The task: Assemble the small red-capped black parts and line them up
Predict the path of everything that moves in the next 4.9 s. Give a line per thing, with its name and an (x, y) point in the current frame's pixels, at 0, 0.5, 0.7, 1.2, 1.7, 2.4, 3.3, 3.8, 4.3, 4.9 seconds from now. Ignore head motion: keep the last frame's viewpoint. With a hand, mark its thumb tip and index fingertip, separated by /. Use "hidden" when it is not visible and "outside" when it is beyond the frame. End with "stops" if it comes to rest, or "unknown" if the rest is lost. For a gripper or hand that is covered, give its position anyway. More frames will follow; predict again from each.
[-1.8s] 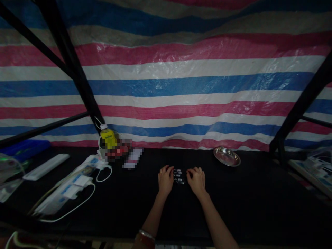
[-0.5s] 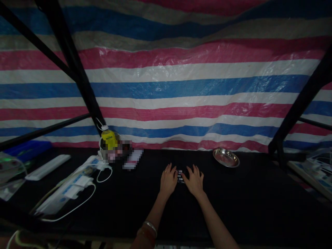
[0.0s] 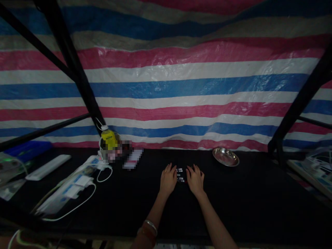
left hand: (176, 171)/(176, 166) (179, 172)/(178, 166) (179, 173)/(178, 166) (180, 173)/(178, 166) (180, 172)/(178, 167) (171, 167)/(171, 164) (187, 178)/(191, 174) (188, 177)/(192, 173) (186, 177)/(191, 171) (186, 176)/(190, 174)
right hand: (187, 170)/(188, 166) (192, 171)/(189, 167) (189, 171)/(189, 166) (186, 173)/(184, 168) (187, 173)/(183, 169) (202, 167)/(200, 163) (201, 178)/(198, 175) (203, 180)/(200, 175) (204, 180)/(200, 176) (191, 167)/(192, 164)

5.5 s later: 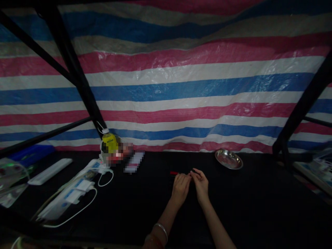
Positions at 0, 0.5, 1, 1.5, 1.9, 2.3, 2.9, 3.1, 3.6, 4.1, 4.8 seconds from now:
black marker-like part with white label: (182, 185) (182, 185) (182, 185) (182, 185) (179, 183) (180, 177) (181, 173) (181, 174) (182, 176) (179, 174) (178, 183)
left hand: (188, 180)/(192, 176) (179, 173)/(176, 169) (166, 176)/(166, 169) (163, 179)/(163, 175) (170, 188)/(168, 181) (172, 184)/(172, 179) (180, 180)/(180, 177) (181, 180)/(180, 177) (178, 178)/(181, 178) (173, 177)/(174, 176) (170, 182)/(171, 181)
right hand: (191, 172)/(192, 169) (193, 173)/(194, 170) (191, 173)/(191, 170) (191, 176)/(191, 175) (190, 183)/(190, 181) (190, 179)/(192, 176) (191, 173)/(191, 171) (187, 175)/(186, 171) (189, 177)/(191, 173) (188, 175)/(188, 171) (185, 186)/(184, 184)

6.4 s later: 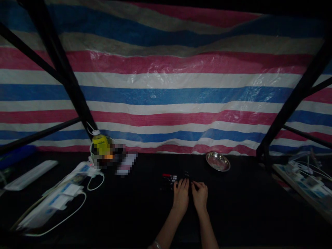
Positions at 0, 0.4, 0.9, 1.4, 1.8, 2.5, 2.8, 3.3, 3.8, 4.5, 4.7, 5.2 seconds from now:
left hand: (185, 189)/(189, 181) (186, 190)/(191, 186) (187, 191)/(193, 187) (187, 191)/(194, 187) (187, 189)/(192, 186) (188, 189)/(192, 187) (189, 190)/(193, 188) (182, 188)/(182, 181) (166, 189)/(161, 182) (163, 188)/(164, 182) (168, 189)/(169, 183) (170, 190)/(171, 183)
right hand: (193, 183)/(192, 182) (194, 184)/(193, 183) (196, 184)/(194, 182) (196, 184)/(194, 182) (196, 181)/(195, 182) (195, 181)/(196, 182) (195, 182)/(195, 182) (187, 182)/(190, 181) (181, 182)/(182, 181) (182, 181)/(186, 179) (186, 182)/(190, 180) (180, 184)/(180, 183)

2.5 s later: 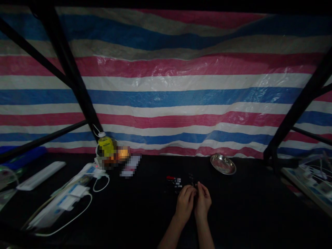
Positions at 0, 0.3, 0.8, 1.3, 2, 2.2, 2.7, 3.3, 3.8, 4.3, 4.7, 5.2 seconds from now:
left hand: (192, 192)/(197, 190) (193, 193)/(197, 192) (187, 191)/(187, 184) (170, 191)/(165, 184) (168, 190)/(168, 184) (172, 192)/(173, 185) (175, 192)/(175, 185) (170, 190)/(171, 186) (163, 183)/(160, 181) (163, 184)/(164, 182) stops
right hand: (200, 184)/(200, 185) (199, 185)/(199, 185) (192, 185)/(194, 184) (185, 185)/(186, 183) (187, 184)/(190, 181) (190, 185)/(194, 183) (185, 186)/(185, 186) (187, 187)/(187, 186) (181, 187)/(181, 188) (181, 188)/(181, 190) (184, 189)/(182, 190) (188, 188)/(187, 186)

